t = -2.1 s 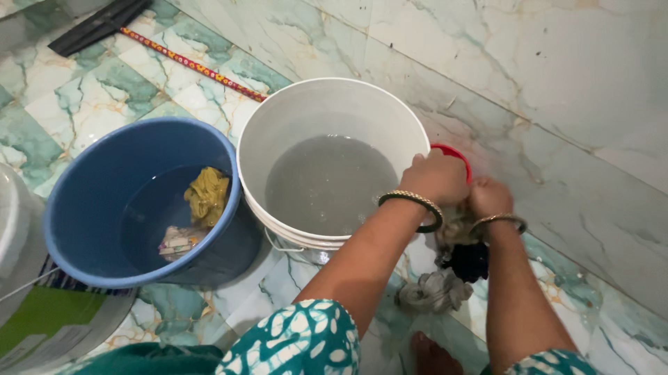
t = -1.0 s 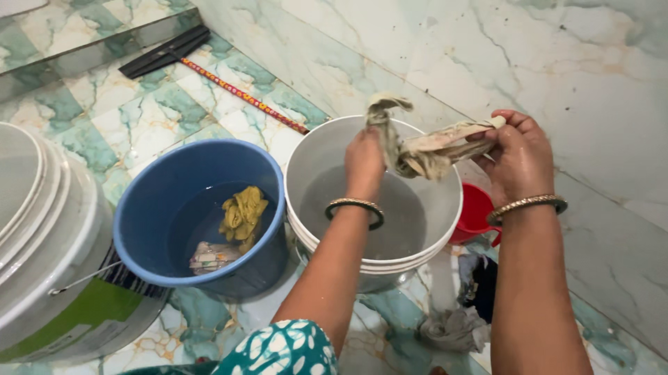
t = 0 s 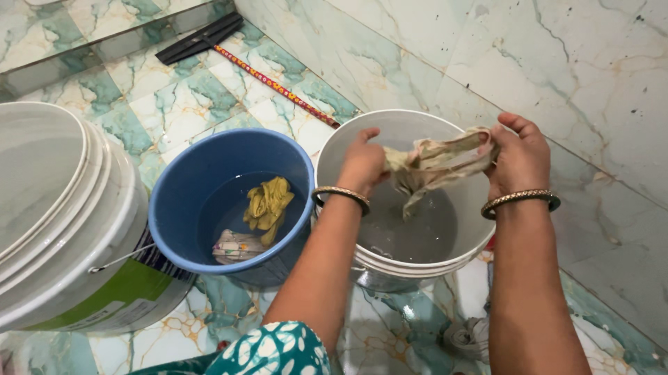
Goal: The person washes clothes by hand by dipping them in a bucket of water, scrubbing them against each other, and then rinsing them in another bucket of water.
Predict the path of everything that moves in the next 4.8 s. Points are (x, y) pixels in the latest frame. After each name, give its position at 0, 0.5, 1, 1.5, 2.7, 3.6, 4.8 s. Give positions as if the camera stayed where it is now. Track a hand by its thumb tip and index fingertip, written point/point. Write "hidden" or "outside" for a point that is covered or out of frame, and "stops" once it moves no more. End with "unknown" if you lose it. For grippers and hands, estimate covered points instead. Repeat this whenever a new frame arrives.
pale beige-green undershirt: (433, 167) (440, 176) (425, 164) (432, 172) (414, 182) (403, 172) (429, 177)
left hand: (378, 154)/(380, 131) (392, 175)/(383, 168) (375, 150)/(372, 140) (455, 140)/(446, 145) (407, 138)/(403, 150) (366, 117)/(361, 118) (423, 142)/(421, 129)
right hand: (493, 129)/(503, 117) (503, 135)/(510, 114) (485, 128)/(492, 106) (473, 114)/(482, 74) (429, 140)/(419, 155) (422, 179)/(424, 161) (437, 144)/(431, 154)

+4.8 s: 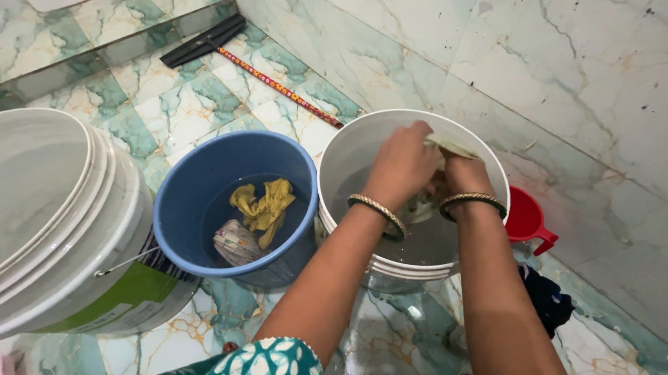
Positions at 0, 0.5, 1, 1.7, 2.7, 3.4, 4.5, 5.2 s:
pale beige-green undershirt: (434, 177) (435, 163) (433, 161) (460, 198) (446, 185) (441, 199) (397, 188) (411, 138)
left hand: (428, 142)/(425, 129) (416, 166)/(418, 158) (487, 204)/(489, 175) (445, 235)/(423, 225) (365, 164)/(367, 161) (375, 145)/(375, 140) (399, 150)/(415, 159) (324, 61)/(322, 43)
right hand: (442, 143)/(436, 153) (441, 152)/(448, 152) (446, 147)/(445, 152) (454, 132)/(456, 123) (495, 104)/(487, 128) (430, 161)/(427, 174) (429, 145)/(423, 155) (526, 38)/(522, 53)

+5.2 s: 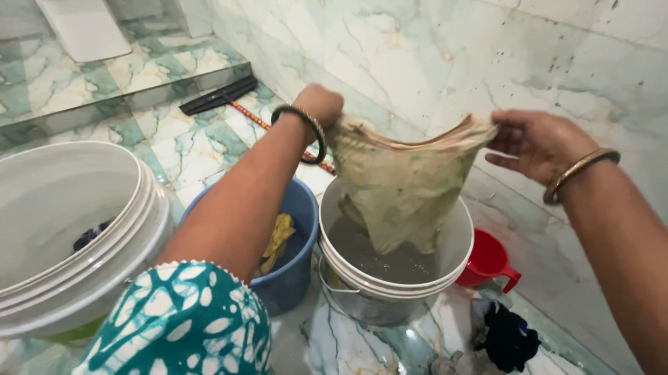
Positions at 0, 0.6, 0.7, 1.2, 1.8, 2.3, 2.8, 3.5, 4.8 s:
pale beige-green undershirt: (405, 182) (377, 189) (381, 182) (374, 205) (408, 206) (410, 181) (401, 189) (399, 203) (395, 187)
left hand: (335, 115)/(335, 102) (394, 100)/(406, 98) (395, 88)/(406, 86) (421, 93)/(413, 111) (416, 177)/(392, 167) (382, 188)/(373, 189) (364, 142)/(362, 139) (344, 98)/(346, 88) (397, 119)/(395, 135)
right hand: (494, 112)/(492, 122) (435, 149)/(435, 138) (431, 145)/(435, 125) (393, 157)/(397, 151) (436, 115)/(444, 127) (442, 102)/(466, 115) (471, 122)/(473, 127) (445, 171)/(447, 176) (442, 128)/(439, 105)

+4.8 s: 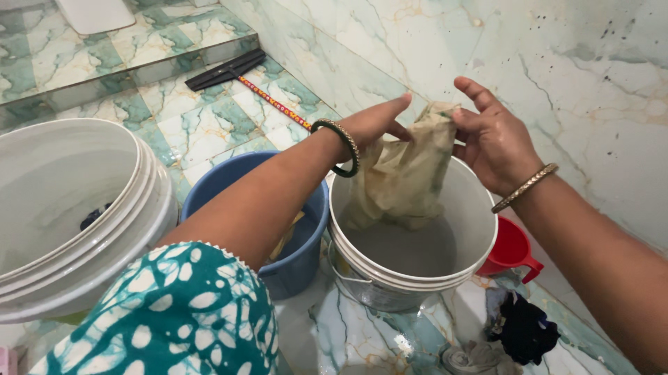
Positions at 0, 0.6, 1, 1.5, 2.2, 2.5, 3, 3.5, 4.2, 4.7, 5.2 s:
pale beige-green undershirt: (405, 175) (408, 169) (410, 175) (413, 179) (395, 186) (401, 178) (412, 185) (415, 187) (420, 191) (404, 213) (386, 225)
left hand: (408, 102)/(406, 119) (413, 107)/(416, 125) (417, 108)/(414, 103) (418, 129)/(418, 127) (424, 135)/(424, 135) (399, 83)/(406, 81) (415, 95)/(416, 71) (409, 122)/(412, 65) (397, 107)/(395, 99) (381, 171)/(380, 167) (394, 241)/(393, 237)
right hand: (458, 111)/(455, 85) (457, 108)/(457, 80) (459, 115)/(458, 103) (450, 122)/(451, 109) (435, 144)/(437, 125) (456, 144)/(441, 140) (429, 124)/(422, 138) (443, 120)/(435, 136) (456, 118)/(455, 123) (438, 182)/(437, 176) (407, 255)/(406, 247)

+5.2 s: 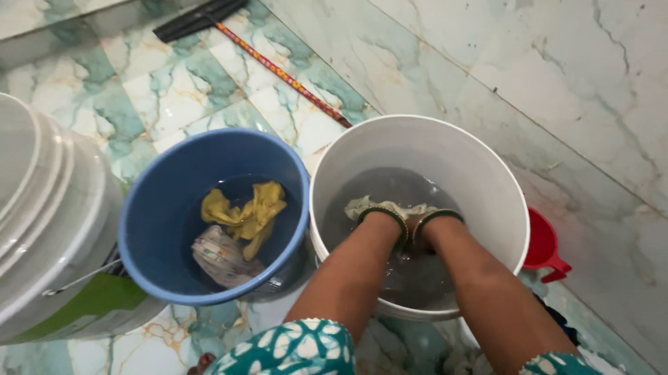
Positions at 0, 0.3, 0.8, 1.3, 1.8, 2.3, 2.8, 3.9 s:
pale beige-green undershirt: (388, 208) (361, 222) (389, 186) (405, 201) (383, 184) (409, 202) (370, 199) (412, 202)
left hand: (397, 227)/(396, 221) (397, 231)/(395, 228) (400, 202)/(401, 204) (412, 207)/(411, 210) (402, 203)/(402, 199) (427, 198)/(428, 194) (413, 178)/(413, 176) (407, 228)/(402, 225)
right hand: (412, 244)/(411, 234) (417, 243)/(417, 236) (416, 218)/(417, 214) (416, 244)/(416, 238) (415, 196)/(413, 194) (426, 255)/(425, 250) (427, 169)/(433, 170) (416, 241)/(413, 234)

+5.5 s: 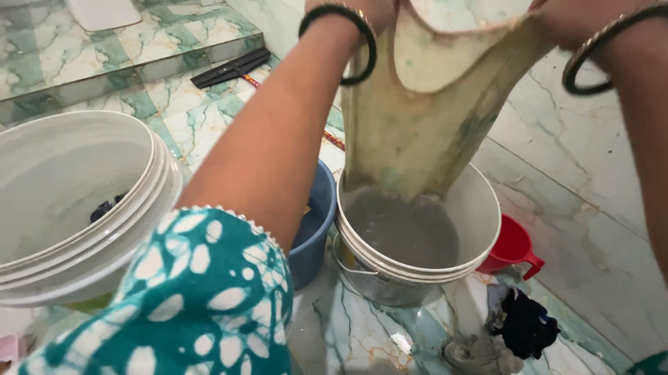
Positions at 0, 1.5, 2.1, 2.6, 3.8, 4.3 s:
pale beige-green undershirt: (423, 115) (384, 202) (371, 214) (410, 209) hidden (398, 234)
left hand: outside/(377, 3) (399, 227)/(393, 197) (403, 231)/(400, 215) (374, 173)/(372, 169) (416, 186)/(412, 181) (390, 190)/(393, 183)
right hand: (531, 33)/(538, 28) (422, 223)/(425, 193) (415, 274)/(416, 261) (454, 197)/(457, 190) (410, 238)/(410, 232) (411, 223)/(408, 213)

